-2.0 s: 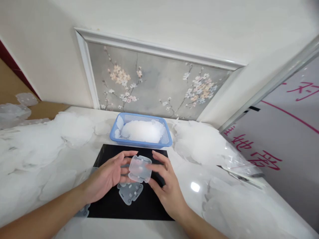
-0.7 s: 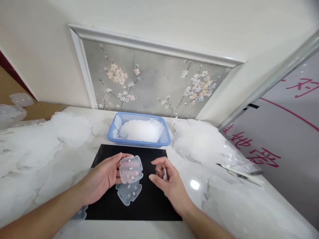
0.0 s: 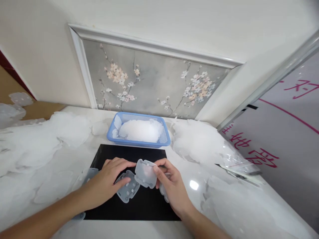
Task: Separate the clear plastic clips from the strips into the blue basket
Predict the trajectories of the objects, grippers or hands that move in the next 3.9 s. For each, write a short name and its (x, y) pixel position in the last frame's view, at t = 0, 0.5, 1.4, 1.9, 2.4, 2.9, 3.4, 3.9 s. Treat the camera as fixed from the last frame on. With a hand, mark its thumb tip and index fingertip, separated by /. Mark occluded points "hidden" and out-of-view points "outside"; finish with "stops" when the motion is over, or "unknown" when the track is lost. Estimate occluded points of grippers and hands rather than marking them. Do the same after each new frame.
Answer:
clear plastic clip piece: (164, 191) (165, 189) (157, 190) (163, 198) (163, 197) (160, 194) (164, 204) (167, 201)
clear plastic clip piece: (146, 173) (146, 166) hidden hidden hidden hidden hidden hidden
clear plastic clip piece: (127, 187) (124, 171) (133, 171) (140, 173) (142, 173) hidden hidden hidden
clear plastic clip piece: (91, 176) (91, 176) hidden hidden (103, 175) (130, 172) (139, 175) (141, 171)
clear plastic clip piece: (79, 216) (79, 216) (79, 216) (79, 216) (79, 216) (79, 216) (79, 208) (107, 174)
left hand: (130, 177)/(137, 167) (128, 175)/(124, 173) (124, 155)/(139, 158) unknown
right hand: (153, 165)/(151, 169) (156, 163)/(152, 161) (146, 182)/(138, 174) (150, 163)/(148, 167) (152, 163)/(150, 167) (147, 176)/(155, 178) (148, 168)/(144, 168) (152, 165)/(147, 164)

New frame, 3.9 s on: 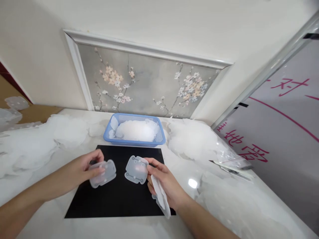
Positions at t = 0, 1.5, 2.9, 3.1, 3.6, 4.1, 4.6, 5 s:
clear plastic clip piece: (161, 197) (143, 194) hidden hidden hidden hidden hidden hidden
clear plastic clip piece: (103, 173) (116, 179) hidden hidden hidden hidden hidden hidden
clear plastic clip piece: hidden hidden hidden (62, 182) (96, 178) (92, 176) (94, 199) (102, 222)
left hand: (106, 163)/(100, 167) (105, 162)/(122, 164) unknown
right hand: (147, 164)/(142, 163) (135, 183)/(132, 170) (210, 129)/(206, 128) (172, 123)/(170, 124) (120, 117)/(124, 116) (88, 148)/(89, 147) (96, 187)/(105, 173) (105, 207)/(114, 193)

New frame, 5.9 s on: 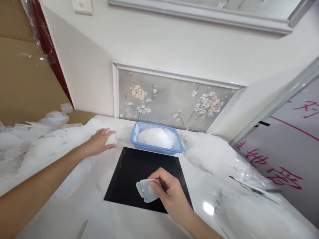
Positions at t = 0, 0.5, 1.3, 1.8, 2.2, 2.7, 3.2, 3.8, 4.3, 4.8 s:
clear plastic clip piece: (148, 190) (155, 191) (161, 165) (168, 161) (166, 164) (171, 169) (169, 162) hidden hidden hidden
pile of clear plastic pieces: hidden (109, 135) (129, 174) (127, 180) (127, 180) (127, 180) (127, 180) (127, 180) (123, 178) (127, 178)
left hand: (116, 148)/(115, 136) (113, 136)/(113, 127) (138, 170)/(138, 167) (145, 154)/(142, 163) (144, 158)/(146, 151) (150, 166)/(151, 162) (144, 154)/(148, 160) (148, 152)/(151, 154) (136, 153)/(138, 152) (150, 154)/(148, 158)
right hand: (150, 180)/(150, 187) (159, 183)/(154, 187) (172, 154)/(166, 160) (172, 161)/(170, 156) (175, 175)/(166, 160) (171, 161)/(169, 166) (177, 155)/(169, 160) (154, 179)/(147, 166) (164, 164)/(172, 172) (160, 173)/(154, 164)

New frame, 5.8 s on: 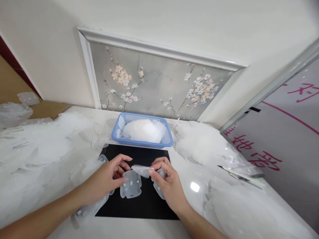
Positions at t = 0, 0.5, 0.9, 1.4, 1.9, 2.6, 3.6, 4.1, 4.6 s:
clear plastic clip piece: (142, 171) (149, 166) (150, 166) (148, 167) hidden hidden hidden hidden hidden
clear plastic clip piece: (131, 185) (127, 177) (125, 173) (128, 166) (130, 166) (140, 176) hidden hidden hidden
bunch of clear plastic pieces: (159, 185) (164, 186) (165, 185) (166, 186) (161, 186) (159, 195) (158, 184) (150, 190) (166, 197)
clear plastic clip piece: hidden hidden hidden hidden hidden hidden (125, 168) (128, 170) (141, 172)
left hand: (130, 178)/(132, 162) (127, 163)/(128, 158) (125, 161)/(127, 162) (123, 154)/(128, 154) (116, 148)/(129, 151) (121, 172)/(130, 161) (122, 153)/(120, 159) (121, 152)/(129, 158) (106, 194)/(124, 183)
right hand: (150, 167)/(152, 173) (158, 161)/(159, 163) (161, 160)/(159, 161) (160, 161)/(157, 161) (150, 172)/(152, 168) (148, 167)/(147, 173) (159, 158)/(153, 166) (140, 183)/(136, 173) (150, 164)/(146, 163)

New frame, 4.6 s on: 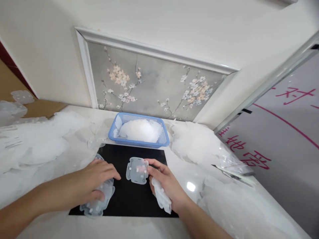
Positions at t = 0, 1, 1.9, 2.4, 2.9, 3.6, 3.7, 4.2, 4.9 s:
bunch of clear plastic pieces: (161, 195) (161, 187) (145, 199) (157, 196) (159, 193) (143, 192) (142, 192) (161, 197) (160, 190)
clear plastic clip piece: hidden (119, 169) (126, 175) (143, 164) (144, 171) hidden hidden hidden hidden
clear plastic clip piece: hidden hidden hidden hidden hidden (126, 170) (127, 172) (137, 171) hidden
left hand: (102, 193)/(120, 182) (118, 154)/(116, 161) (120, 154)/(130, 159) (109, 182)/(121, 180) unknown
right hand: (146, 164)/(142, 163) (153, 160)/(157, 174) (138, 178)/(131, 176) (151, 157)/(148, 166) (149, 161)/(154, 173) (138, 185)/(131, 176) (137, 186)/(129, 179) (146, 166)/(143, 167) (152, 161)/(153, 171)

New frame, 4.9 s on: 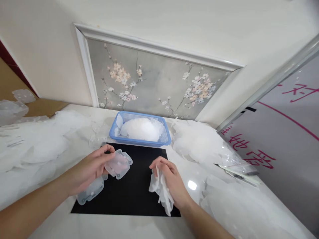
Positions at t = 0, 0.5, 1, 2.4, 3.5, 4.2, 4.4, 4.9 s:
bunch of clear plastic pieces: (161, 189) (142, 188) (159, 195) (150, 207) (152, 206) (153, 205) hidden hidden
clear plastic clip piece: (119, 164) (128, 172) (137, 172) hidden hidden hidden hidden hidden
clear plastic clip piece: hidden hidden hidden (128, 174) (129, 173) (130, 175) (168, 197) (224, 160)
left hand: (118, 152)/(113, 157) (123, 153)/(127, 163) (87, 187)/(109, 176) (138, 186)/(133, 177) (139, 186)/(138, 174) (138, 190)/(139, 175) (108, 189)/(123, 166) (86, 193)/(97, 170)
right hand: (154, 161)/(154, 171) (137, 185)/(133, 182) (145, 167)/(149, 165) (139, 170)/(144, 176) (141, 170)/(145, 176) (140, 170)/(145, 174) (177, 186)/(184, 189) (203, 159)/(204, 158)

